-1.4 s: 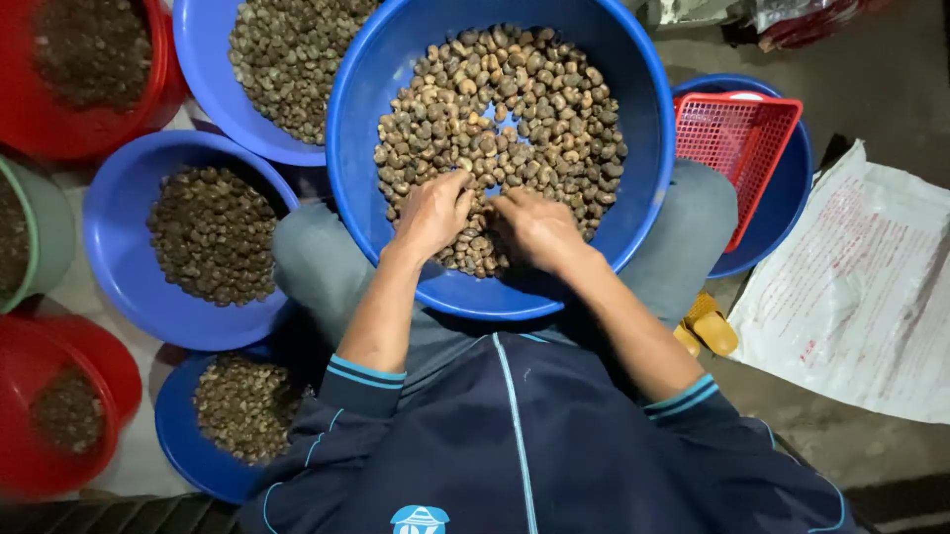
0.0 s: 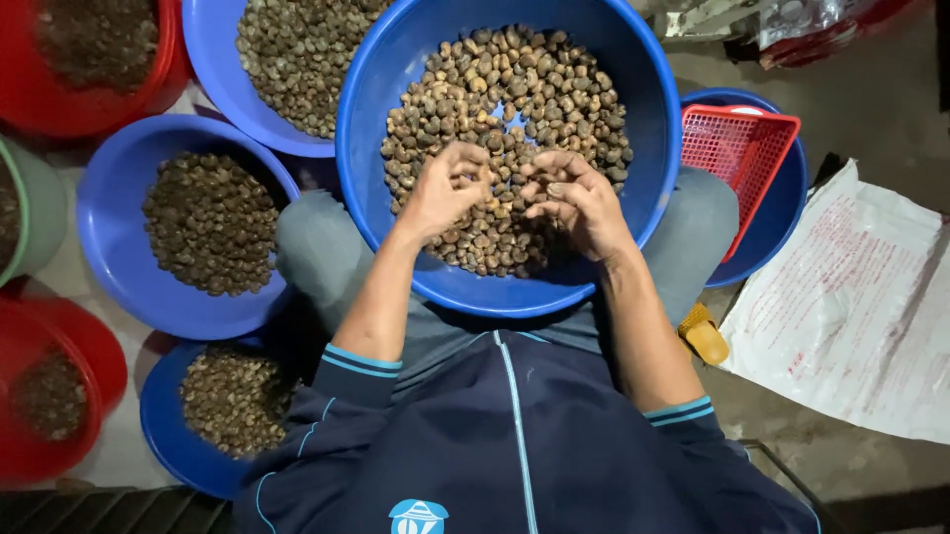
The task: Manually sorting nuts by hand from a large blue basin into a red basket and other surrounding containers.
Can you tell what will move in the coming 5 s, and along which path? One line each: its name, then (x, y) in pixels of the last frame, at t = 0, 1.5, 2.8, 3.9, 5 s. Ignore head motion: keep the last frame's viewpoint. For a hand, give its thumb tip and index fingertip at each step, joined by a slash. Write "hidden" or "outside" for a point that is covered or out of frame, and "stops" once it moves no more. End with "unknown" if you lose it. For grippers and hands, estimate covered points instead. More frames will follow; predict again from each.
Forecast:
left hand: (488, 189)/(483, 155) (500, 215)/(498, 206) (479, 210)/(475, 208) (474, 157)/(473, 174) (477, 205)/(473, 181)
right hand: (552, 183)/(540, 161) (524, 192)/(537, 182) (512, 190)/(519, 184) (532, 154)/(528, 165) (510, 205)/(510, 195)

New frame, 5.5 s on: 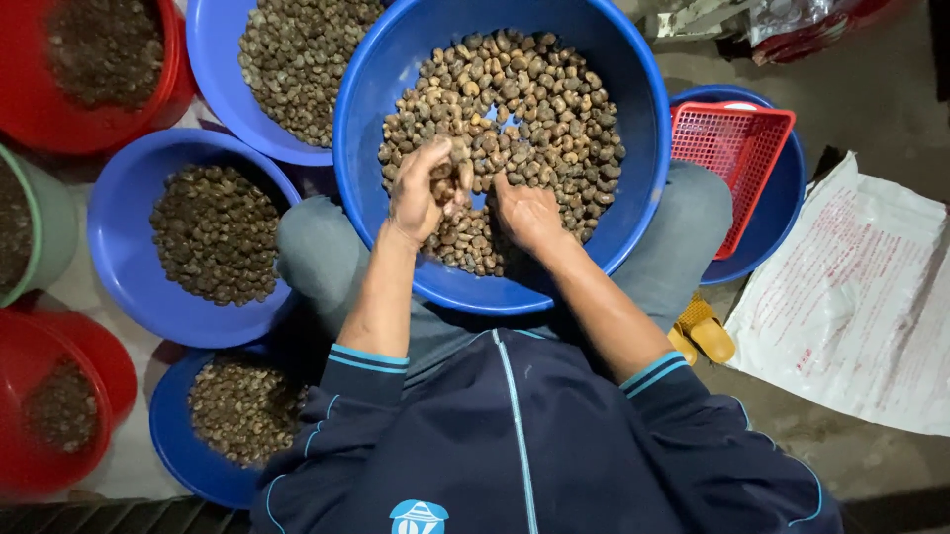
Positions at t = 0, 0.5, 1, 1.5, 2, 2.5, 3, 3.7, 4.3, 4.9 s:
handful of brown nuts: (444, 178) (540, 194) (541, 189) (460, 185) (448, 176) (548, 180) (510, 183) (457, 186) (443, 170) (483, 198)
left hand: (447, 135)/(464, 150) (477, 182)/(475, 183) (479, 202)/(483, 193) (471, 147)/(479, 157) (446, 134)/(454, 167) (482, 202)/(474, 191) (473, 200)/(466, 182) (461, 143)/(470, 156) (430, 128)/(452, 136) (455, 144)/(487, 140)
right hand: (505, 204)/(506, 195) (536, 166)/(522, 164) (536, 144)/(526, 167) (495, 186)/(504, 181) (480, 185)/(494, 163) (566, 140)/(535, 146) (500, 206)/(508, 193) (504, 205)/(500, 201) (479, 182)/(480, 192) (494, 159)/(484, 180)

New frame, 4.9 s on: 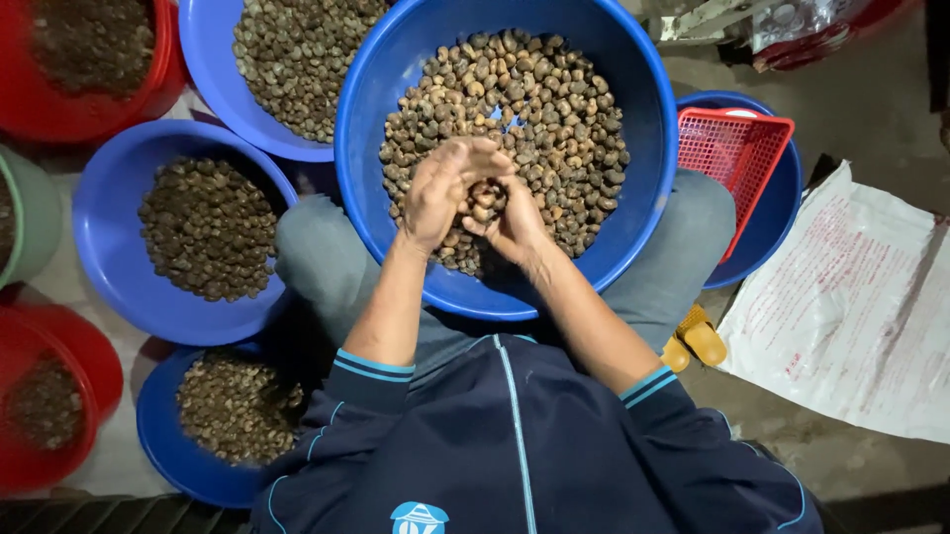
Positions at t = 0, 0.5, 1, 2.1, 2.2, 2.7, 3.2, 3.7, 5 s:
handful of brown nuts: (484, 200) (702, 158) (739, 238) hidden hidden hidden hidden hidden hidden
left hand: (457, 145)/(490, 142) (437, 142)/(447, 140) (439, 161)/(431, 145) (466, 194)/(472, 177) (468, 194)/(469, 176) (467, 196)/(465, 176) (473, 196)/(475, 190) (473, 160)/(477, 138) (481, 186)/(474, 183)
right hand: (496, 161)/(485, 182) (742, 113)/(708, 122) (759, 233)/(752, 236) (539, 196)/(545, 176) (538, 203)/(535, 183) (542, 195)/(540, 188) (578, 155)/(558, 158) (514, 203)/(529, 189) (524, 178)/(527, 183)

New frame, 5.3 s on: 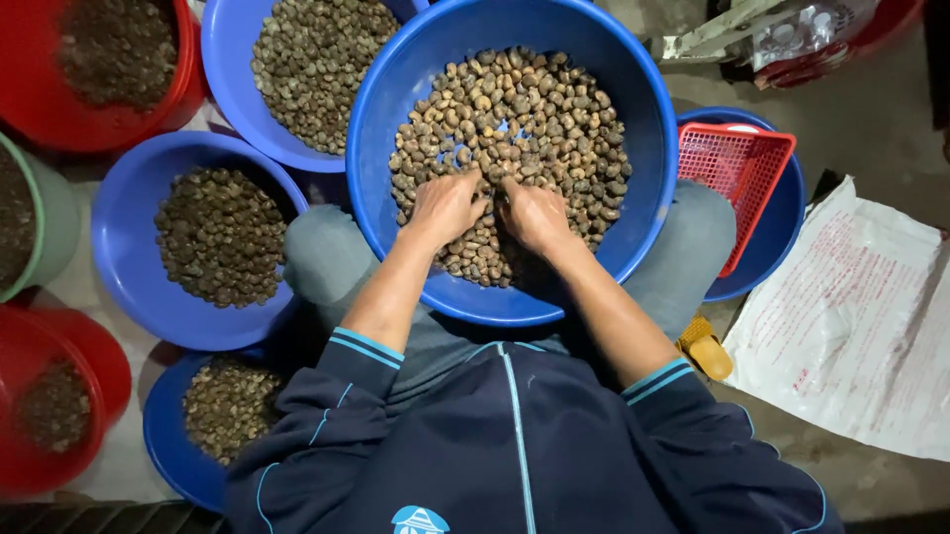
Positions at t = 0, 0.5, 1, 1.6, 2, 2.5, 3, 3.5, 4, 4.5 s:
handful of brown nuts: hidden hidden (532, 169) (535, 172) (537, 175) (542, 188) (547, 184) (554, 179) (560, 174) (544, 188)
left hand: (481, 203)/(472, 191) (480, 211)/(476, 198) (477, 149)/(471, 155) (476, 168)/(473, 167) (466, 185)/(465, 180) (476, 179)/(471, 170) (484, 166)/(478, 164) (478, 150)/(478, 155) (496, 208)/(489, 199) (500, 204)/(491, 194)
right hand: (504, 208)/(512, 202) (502, 193)/(512, 192) (546, 121)/(534, 157) (490, 178)/(504, 162) (544, 136)/(524, 145) (541, 142)/(541, 155) (509, 186)/(512, 170) (511, 194)/(521, 184) (572, 131)/(555, 139) (539, 146)/(541, 156)

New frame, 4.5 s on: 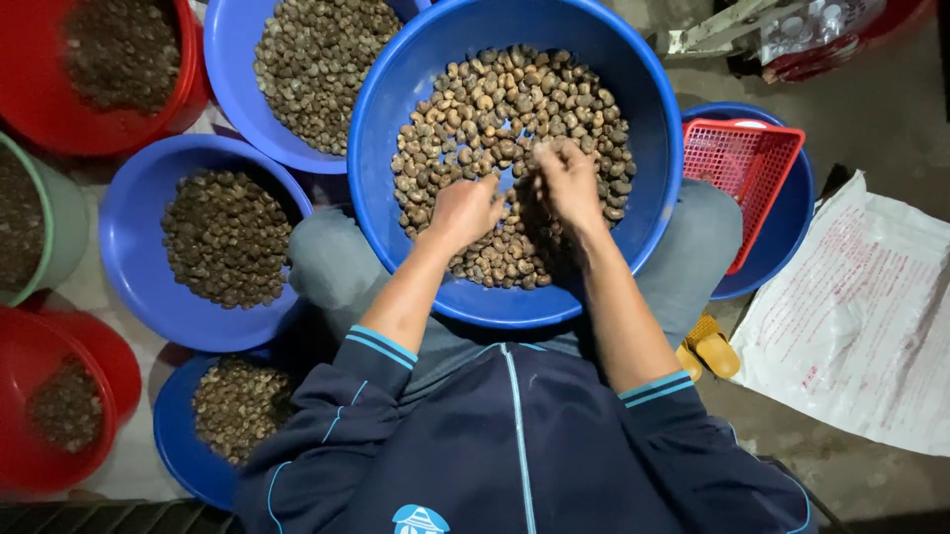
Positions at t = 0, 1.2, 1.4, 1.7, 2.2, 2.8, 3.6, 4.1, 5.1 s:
handful of brown nuts: (545, 187) (556, 179) (558, 177) (556, 181) (555, 178) (555, 175) (550, 177) (532, 187) (495, 208)
left hand: (501, 202)/(492, 192) (481, 190)/(478, 191) (479, 192)/(475, 190) (491, 169)/(478, 156) (458, 128)/(465, 144) (480, 150)/(484, 145) (487, 199)/(486, 194) (467, 135)/(477, 133) (502, 169)/(506, 170)
right hand: (540, 144)/(541, 154) (510, 167)/(511, 169) (564, 141)/(547, 137) (563, 126)/(558, 146) (521, 177)/(534, 173) (566, 141)/(540, 136) (550, 130)/(547, 144) (506, 179)/(515, 178) (499, 162)/(500, 179)

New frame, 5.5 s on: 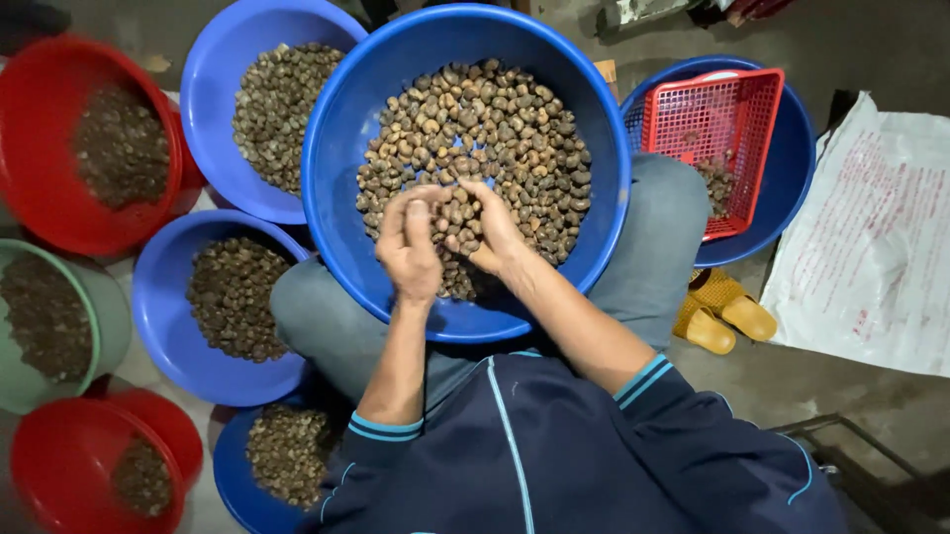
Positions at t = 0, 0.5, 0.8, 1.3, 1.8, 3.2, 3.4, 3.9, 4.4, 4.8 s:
handful of brown nuts: (459, 220) (728, 158) (722, 193) (692, 190) stops
left hand: (417, 202)/(435, 194) (402, 221)/(406, 216) (383, 221)/(388, 218) (395, 218)/(401, 213) (410, 214)/(411, 208) (452, 217)/(456, 203) (452, 216)/(456, 200) (451, 215)/(453, 199) stops
right hand: (458, 173)/(443, 192) (770, 116)/(737, 120) (753, 171)/(739, 176) (779, 146)/(774, 135) (499, 168)/(512, 123) (517, 206)/(522, 183) (507, 206)/(508, 179) (483, 213)/(476, 204) (516, 155)/(510, 138) (490, 181)/(497, 172)

